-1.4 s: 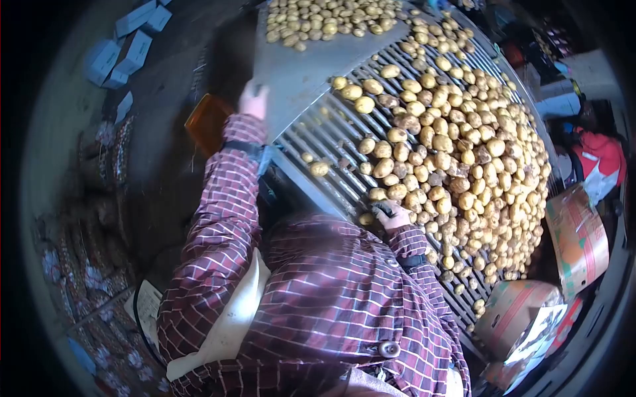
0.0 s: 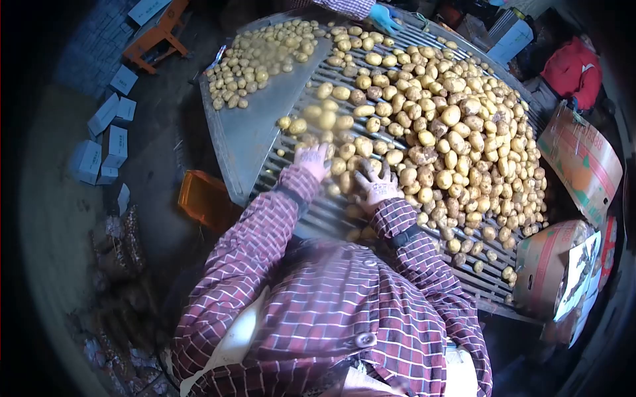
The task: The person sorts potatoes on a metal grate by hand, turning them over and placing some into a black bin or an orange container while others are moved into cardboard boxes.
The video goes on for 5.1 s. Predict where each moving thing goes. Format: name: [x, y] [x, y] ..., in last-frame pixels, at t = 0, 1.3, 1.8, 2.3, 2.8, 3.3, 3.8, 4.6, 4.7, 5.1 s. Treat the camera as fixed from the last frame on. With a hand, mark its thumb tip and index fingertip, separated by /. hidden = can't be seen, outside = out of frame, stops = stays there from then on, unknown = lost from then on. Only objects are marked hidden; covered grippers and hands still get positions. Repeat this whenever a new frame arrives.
smooth yellow potato: hidden hidden [312, 194] [313, 221] [322, 213] [311, 199] [207, 224] hidden hidden hidden
blemished tan potato: hidden hidden hidden [361, 137] [330, 193] [305, 176] [193, 218] hidden hidden hidden
oval tan potato: hidden hidden hidden hidden [374, 77] [335, 162] [200, 208] hidden hidden hidden
left hand: [329, 161]/[327, 144] [371, 184]/[377, 163] [306, 181]/[314, 178] [309, 205]/[315, 191] [324, 200]/[333, 191] [309, 182]/[320, 170] [183, 223]/[200, 208] [379, 212]/[380, 187] [366, 215]/[371, 192] [342, 202]/[341, 178]
right hand: [359, 197]/[358, 172] [445, 340]/[445, 339] [474, 222]/[474, 213] [360, 146]/[360, 126] [370, 85]/[375, 74] [343, 152]/[338, 142] [355, 204]/[357, 186] [379, 238]/[388, 208] [365, 236]/[373, 206] [414, 176]/[423, 150]

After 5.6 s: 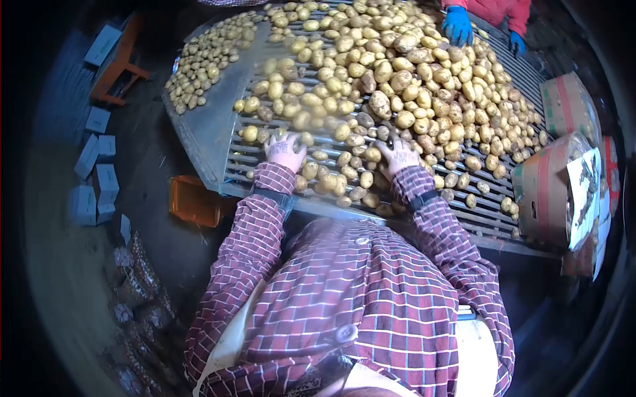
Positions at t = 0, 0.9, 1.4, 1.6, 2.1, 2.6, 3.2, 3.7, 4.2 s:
large muddy potato: [381, 105] [381, 105] [387, 135] [385, 142] [355, 119] [277, 143] [208, 194] hidden hidden
large tan potato: hidden hidden hidden hidden [395, 46] [295, 140] hidden hidden hidden
left hand: [305, 149]/[299, 136] [343, 151]/[342, 144] [373, 127]/[376, 127] [382, 131]/[386, 134] [339, 120]/[352, 123] [254, 151]/[286, 139] [200, 194]/[204, 190] [365, 169]/[368, 158] [364, 179]/[368, 157]
right hand: [383, 165]/[379, 145] [370, 105]/[375, 97] [386, 127]/[382, 122] [391, 119]/[390, 120] [388, 52]/[392, 34] [305, 148]/[292, 115] [330, 167]/[325, 150] [436, 175]/[426, 169] [488, 271]/[491, 273]

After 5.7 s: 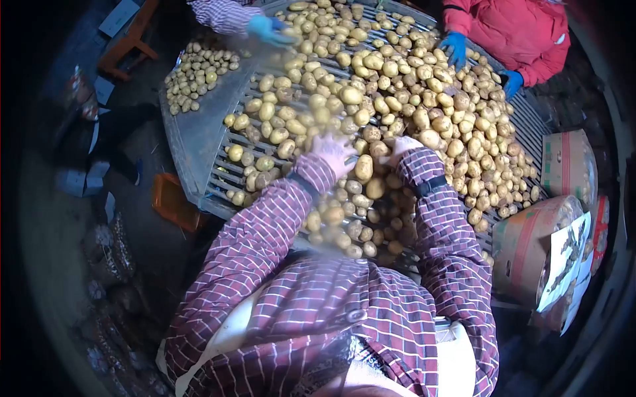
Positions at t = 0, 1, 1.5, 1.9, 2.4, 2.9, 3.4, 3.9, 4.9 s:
long blemished potato: hidden hidden [375, 171] [394, 233] [383, 231] [387, 224] [372, 247] [378, 269] hidden
oval tan potato: hidden hidden [393, 167] [404, 213] [389, 213] [392, 204] [380, 227] [391, 251] hidden
oval yellow potato: hidden hidden hidden hidden [215, 184] [174, 209] hidden hidden hidden
left hand: [352, 164]/[353, 151] [265, 190]/[258, 162] [264, 193]/[258, 162] [315, 209]/[324, 186] [209, 186]/[222, 171] [163, 213]/[171, 208] [271, 161]/[264, 142] [361, 237]/[363, 210] [306, 203]/[303, 178]
right hand: [380, 157]/[387, 146] [400, 192]/[416, 173] [385, 173]/[390, 155] [407, 225]/[411, 200] [395, 218]/[381, 208] [389, 214]/[381, 203] [396, 230]/[374, 220] [406, 259]/[388, 239] [479, 290]/[479, 285]

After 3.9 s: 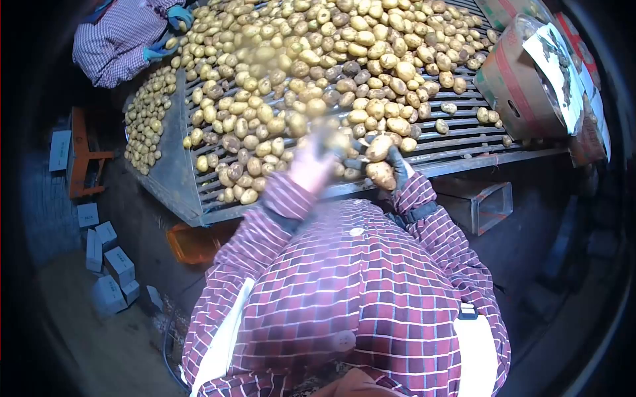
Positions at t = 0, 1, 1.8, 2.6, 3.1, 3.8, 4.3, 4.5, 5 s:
round yellow potato: hidden [277, 148] [302, 152] [175, 254] hidden hidden hidden hidden hidden
plump tan potato: hidden hidden hidden hidden hidden hidden hidden [273, 80] [301, 111]
left hand: [337, 152]/[323, 128] [278, 164]/[260, 144] [258, 185]/[248, 173] [166, 256]/[165, 260] [195, 162]/[188, 156] [226, 161]/[209, 144] [226, 164]/[209, 143] [227, 163]/[208, 143] [217, 151]/[201, 138]
right hand: [397, 145]/[368, 140] [503, 148]/[500, 144] [301, 165]/[293, 137] [320, 147]/[310, 127] [344, 131]/[338, 111] [298, 78]/[296, 59] [254, 87]/[245, 77] [271, 77]/[267, 67] [274, 51]/[275, 50]

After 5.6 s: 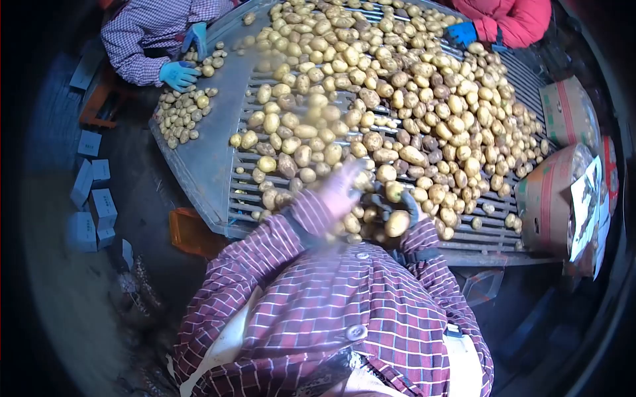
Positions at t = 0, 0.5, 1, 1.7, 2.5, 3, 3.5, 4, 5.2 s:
plump tan potato: [396, 223] [447, 268] hidden hidden hidden hidden hidden hidden hidden
spotted yellow potato: [395, 192] [464, 247] [495, 305] hidden hidden hidden hidden hidden hidden
blemished yellow potato: [362, 180] [449, 243] [492, 297] hidden hidden hidden hidden hidden hidden
small yellow potato: hidden hidden hidden [350, 238] [357, 236] [360, 235] [358, 235] [450, 245] hidden
oval brown potato: hidden hidden hidden hidden hidden hidden [504, 138] [471, 257] hidden
left hand: [355, 193]/[361, 164] [378, 162]/[387, 145] [376, 153]/[379, 136] [364, 232]/[349, 221] [367, 232]/[355, 223] [370, 230]/[358, 222] [368, 230]/[356, 222] [454, 249]/[459, 234] [402, 240]/[404, 224]
right hand: [404, 195]/[391, 186] [475, 248]/[458, 232] [501, 304]/[497, 298] [478, 118]/[478, 110] [461, 145]/[460, 133] [509, 148]/[509, 136] [506, 146]/[507, 129] [484, 242]/[472, 231] [514, 234]/[517, 225]

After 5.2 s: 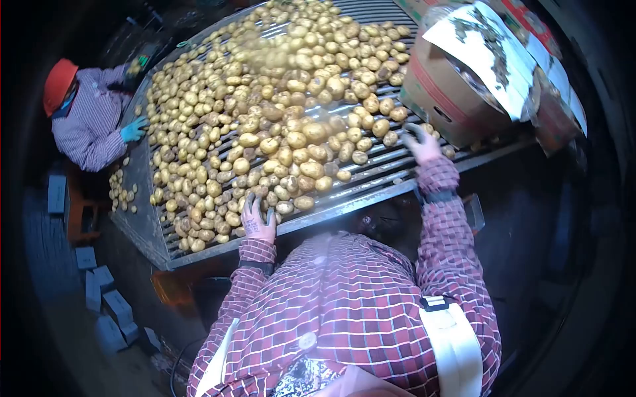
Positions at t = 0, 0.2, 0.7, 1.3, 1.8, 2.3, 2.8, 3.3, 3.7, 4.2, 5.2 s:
smooth oval yellow potato: hidden hidden [282, 170] [293, 152] [291, 152] [293, 160] [296, 170] [295, 168] [277, 190] [278, 209] [277, 222]
left hand: [271, 212]/[259, 196] [262, 211]/[252, 199] [271, 161]/[281, 153] [296, 153]/[292, 141] [297, 151]/[289, 139] [312, 162]/[307, 149] [303, 171]/[301, 161] [302, 172]/[297, 159] [280, 188]/[272, 174] [272, 195]/[270, 186] [272, 209]/[267, 201]
right hand: [407, 139]/[410, 129] [372, 133]/[377, 120] [302, 135]/[295, 114] [344, 117]/[344, 111] [267, 65]/[277, 57] [342, 127]/[333, 107] [363, 83]/[366, 79] [323, 102]/[320, 89] [373, 88]/[374, 80] [354, 90]/[357, 85] [312, 113]/[317, 106]

